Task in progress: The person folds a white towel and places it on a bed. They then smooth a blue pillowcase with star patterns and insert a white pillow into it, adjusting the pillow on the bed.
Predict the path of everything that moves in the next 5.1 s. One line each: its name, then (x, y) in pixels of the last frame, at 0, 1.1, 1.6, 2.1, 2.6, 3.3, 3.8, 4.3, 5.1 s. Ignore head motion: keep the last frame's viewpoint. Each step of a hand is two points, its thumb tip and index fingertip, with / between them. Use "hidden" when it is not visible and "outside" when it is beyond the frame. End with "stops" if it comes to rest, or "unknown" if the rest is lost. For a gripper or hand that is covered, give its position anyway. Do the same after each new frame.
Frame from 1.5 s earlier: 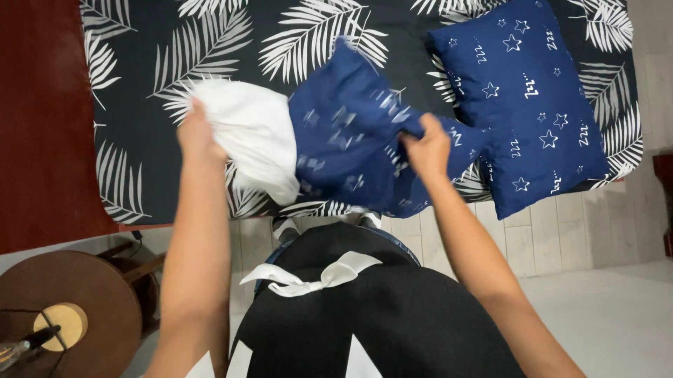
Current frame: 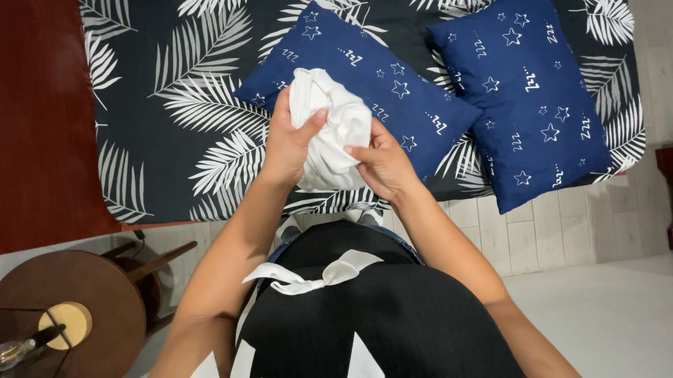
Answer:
white cloth: (331, 128) (342, 164) (332, 105) (354, 134) (356, 142) (344, 136) (354, 133) (340, 148) (346, 148)
left hand: (326, 110)/(311, 82) (349, 109)/(347, 105) (337, 120)/(322, 89) (338, 116)/(349, 110) (343, 116)/(350, 118) (333, 105)/(327, 81) (343, 107)/(348, 87) (328, 122)/(323, 108) (354, 134)/(343, 105)
right hand: (347, 149)/(349, 114) (348, 151)/(356, 125) (359, 127)/(352, 127) (383, 115)/(380, 124) (351, 142)/(355, 144) (375, 120)/(372, 126) (348, 136)/(344, 143) (365, 121)/(345, 117) (355, 113)/(354, 105)

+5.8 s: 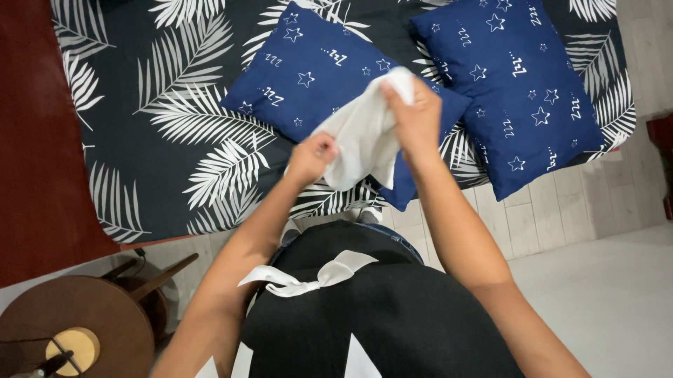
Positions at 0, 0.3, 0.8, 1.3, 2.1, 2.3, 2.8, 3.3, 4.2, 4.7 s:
white cloth: (363, 134) (351, 131) (354, 156) (358, 147) (337, 130) (336, 130) (339, 149) (336, 143) (337, 140) (344, 160)
left hand: (338, 153)/(332, 149) (317, 107)/(315, 106) (324, 151)/(317, 134) (311, 140)/(312, 130) (317, 144)/(316, 140) (331, 137)/(332, 134) (332, 140)/(337, 137) (303, 114)/(315, 98) (284, 117)/(278, 87) (332, 141)/(335, 119)
right hand: (383, 85)/(383, 86) (412, 99)/(431, 77) (395, 97)/(389, 99) (432, 89)/(429, 92) (389, 104)/(376, 91) (374, 111)/(359, 99) (365, 129)/(357, 116) (372, 135)/(363, 120) (396, 147)/(390, 118) (345, 130)/(346, 131)

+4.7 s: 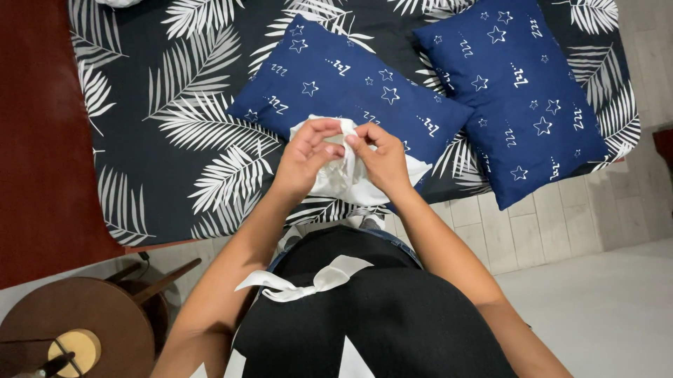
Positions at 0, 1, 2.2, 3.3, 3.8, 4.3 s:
white cloth: (347, 168) (348, 168) (341, 159) (349, 176) (347, 179) (356, 179)
left hand: (336, 149)/(339, 128) (350, 145)/(347, 138) (314, 133)/(303, 69) (339, 148)/(341, 146) (348, 154)/(352, 150) (365, 153)/(358, 155)
right hand: (348, 139)/(350, 140) (364, 137)/(358, 157) (337, 134)/(337, 131) (367, 124)/(373, 128) (353, 149)/(355, 148) (374, 148)/(380, 155)

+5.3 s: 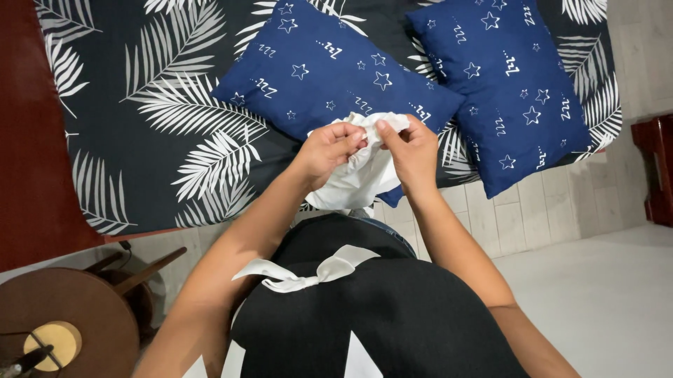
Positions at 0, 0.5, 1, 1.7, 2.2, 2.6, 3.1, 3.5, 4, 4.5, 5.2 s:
white cloth: (359, 166) (359, 168) (362, 167) (367, 136) (312, 104) (328, 121) (325, 125) (322, 125) (320, 125) (338, 118) (357, 128)
left hand: (358, 136)/(365, 136) (355, 135)/(357, 138) (371, 138)/(369, 138) (284, 140)/(285, 114) (190, 80)/(190, 45) (350, 129)/(354, 123) (367, 141)/(374, 132) (360, 133)/(369, 127) (368, 133)/(371, 137) (339, 138)/(342, 141) (304, 130)/(306, 131)
right hand: (380, 124)/(381, 127) (370, 135)/(371, 137) (380, 129)/(382, 134) (447, 98)/(447, 101) (434, 97)/(427, 99) (406, 113)/(397, 116) (398, 120)/(392, 124) (387, 120)/(380, 128) (383, 123)/(382, 123) (439, 94)/(437, 93) (466, 119)/(473, 116)

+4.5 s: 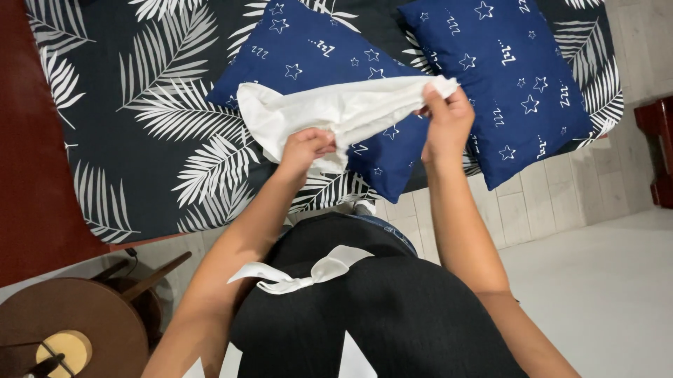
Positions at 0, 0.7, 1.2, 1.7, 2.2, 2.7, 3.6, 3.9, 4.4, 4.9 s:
white cloth: (328, 116) (348, 125) (319, 137) (318, 160) (325, 161) (331, 161) (335, 161) (337, 156) (321, 133) (308, 124)
left hand: (330, 136)/(334, 139) (295, 130)/(297, 130) (324, 133)/(319, 130) (309, 149)/(305, 149) (322, 149)/(320, 151) (329, 160)/(326, 161) (323, 159)/(320, 158) (316, 141)/(316, 144) (296, 102)/(293, 94) (226, 77)/(224, 48)
right hand: (426, 87)/(425, 85) (457, 110)/(464, 107) (337, 137)/(337, 133) (341, 154)/(348, 157) (338, 146)/(339, 152) (342, 152)/(348, 155) (363, 151)/(369, 153) (368, 141)/(374, 148) (392, 122)/(387, 112) (423, 133)/(421, 122)

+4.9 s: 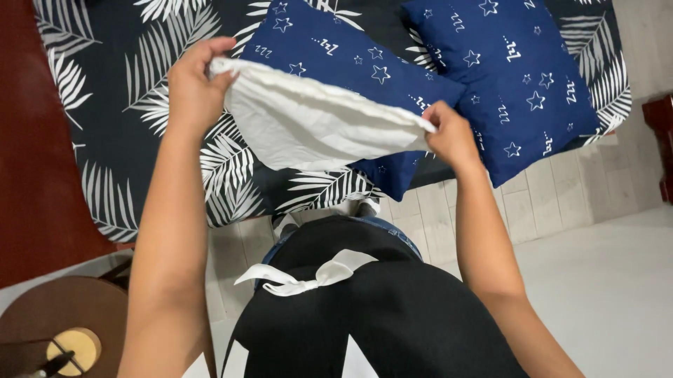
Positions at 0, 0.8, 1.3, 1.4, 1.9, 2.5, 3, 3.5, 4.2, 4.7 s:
white cloth: (313, 121) (320, 128) (338, 118) (338, 118) (328, 96) (305, 110) (313, 112) (314, 113) (310, 116) (300, 114)
blue star-patterned pillow: (339, 86) (339, 86) (329, 87) (328, 85) (312, 77) (289, 86) stops
left hand: (233, 74)/(232, 44) outside (254, 47)/(235, 39) (249, 51)/(225, 44) (204, 79)/(199, 77) (368, 88)/(366, 69) (249, 66)/(243, 52) (252, 62)/(245, 46) (243, 92)/(229, 73) (224, 98)/(229, 84)
right hand: (429, 128)/(427, 117) (437, 108)/(438, 106) (415, 126)/(437, 137) (412, 126)/(424, 141) (414, 95)/(415, 102) (342, 76)/(348, 55) (298, 84)/(302, 61) (376, 67)/(383, 51) (378, 72)/(386, 56) (374, 100)/(372, 91)

